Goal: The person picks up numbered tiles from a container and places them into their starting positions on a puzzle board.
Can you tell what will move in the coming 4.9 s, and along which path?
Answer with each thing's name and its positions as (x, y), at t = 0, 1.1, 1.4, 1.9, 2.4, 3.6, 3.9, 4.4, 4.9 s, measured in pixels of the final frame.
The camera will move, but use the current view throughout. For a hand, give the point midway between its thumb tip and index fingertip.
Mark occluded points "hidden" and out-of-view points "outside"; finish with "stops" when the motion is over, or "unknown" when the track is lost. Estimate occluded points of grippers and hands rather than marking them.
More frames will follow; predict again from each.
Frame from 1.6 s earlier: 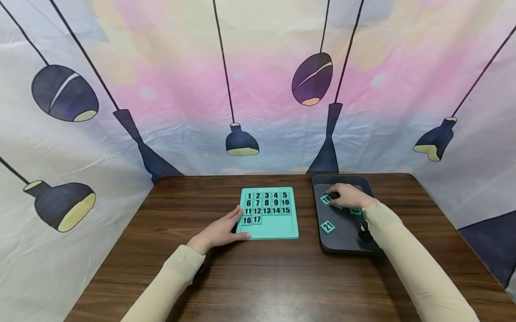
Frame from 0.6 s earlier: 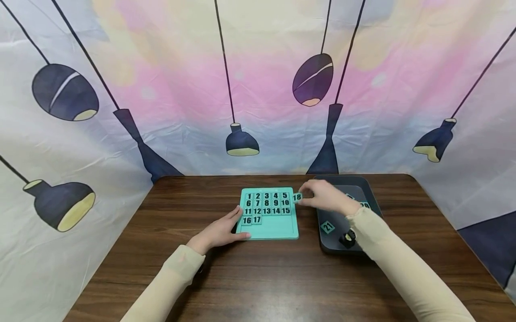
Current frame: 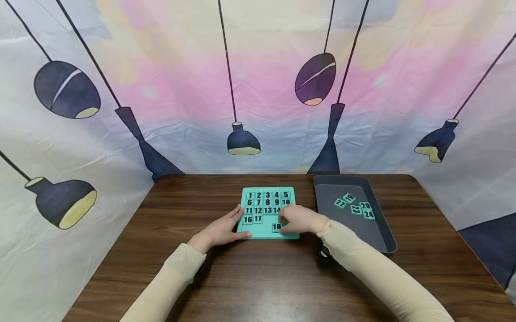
teal number tile 18: (277, 227) (268, 218) stops
teal number tile 19: (348, 199) (348, 199) (349, 199) (349, 199) (348, 199) (324, 194) (323, 195) (320, 190) (295, 210)
right hand: (271, 228) (271, 209) (305, 194) (347, 196) (344, 198) (332, 191) (320, 195) (316, 190) (289, 203)

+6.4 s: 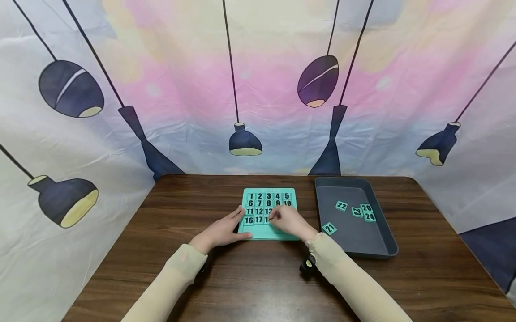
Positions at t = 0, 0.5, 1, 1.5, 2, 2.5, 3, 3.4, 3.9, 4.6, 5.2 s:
teal number tile 20: (366, 207) (366, 207) (366, 207) (366, 207) (367, 207) (365, 205) (353, 193) (302, 193) (284, 221) stops
right hand: (264, 221) (274, 222) (277, 218) (341, 198) (362, 205) (359, 210) (346, 193) (295, 195) (275, 225) (278, 224) (279, 222)

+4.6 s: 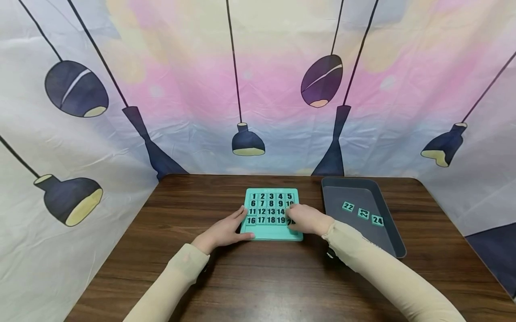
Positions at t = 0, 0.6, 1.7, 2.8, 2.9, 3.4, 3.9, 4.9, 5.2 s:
teal number tile 21: (335, 229) (335, 229) (335, 229) (334, 211) (326, 210) (285, 228) (270, 230) (250, 229) (251, 229)
right hand: (281, 224) (282, 223) (334, 223) (327, 216) (321, 214) (278, 231) (263, 235) (243, 229) (254, 225)

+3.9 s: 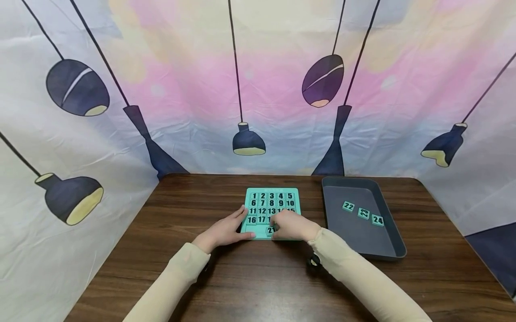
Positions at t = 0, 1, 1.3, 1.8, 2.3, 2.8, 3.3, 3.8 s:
teal number tile 21: (271, 230) (251, 228) stops
teal number tile 22: (348, 206) (348, 206) (348, 206) (348, 206) (348, 206) (344, 208) (309, 205) (282, 225)
right hand: (264, 234) (244, 229) (254, 224) (311, 189) (338, 206) (336, 208) (299, 206) (272, 226)

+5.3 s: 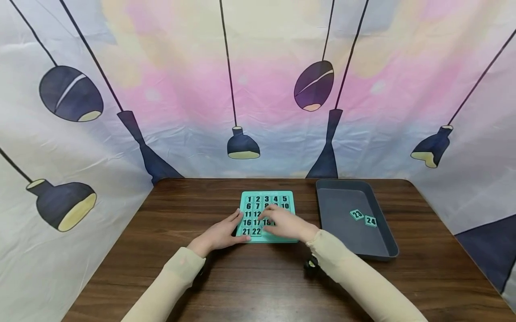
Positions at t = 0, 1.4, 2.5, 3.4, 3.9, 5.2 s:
teal number tile 23: (356, 215) (357, 217) (347, 204) (285, 231) (271, 232) (267, 232)
right hand: (255, 225) (346, 219) (338, 207) (275, 232) (261, 234) (267, 225)

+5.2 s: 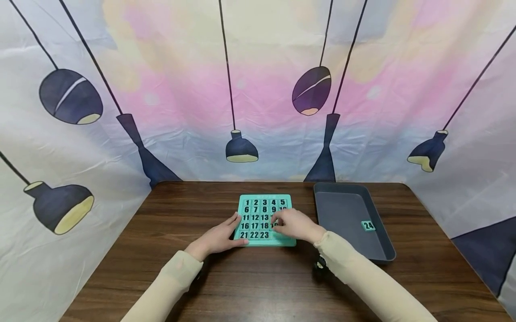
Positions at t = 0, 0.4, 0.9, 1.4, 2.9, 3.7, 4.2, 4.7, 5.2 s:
teal number tile 24: (368, 225) (368, 225) (368, 225) (368, 225) (351, 223) (332, 203) (299, 202) (283, 223) (283, 233)
right hand: (265, 228) (293, 208) (337, 202) (353, 209) (344, 225) (324, 205) (291, 203) (274, 224) (274, 235)

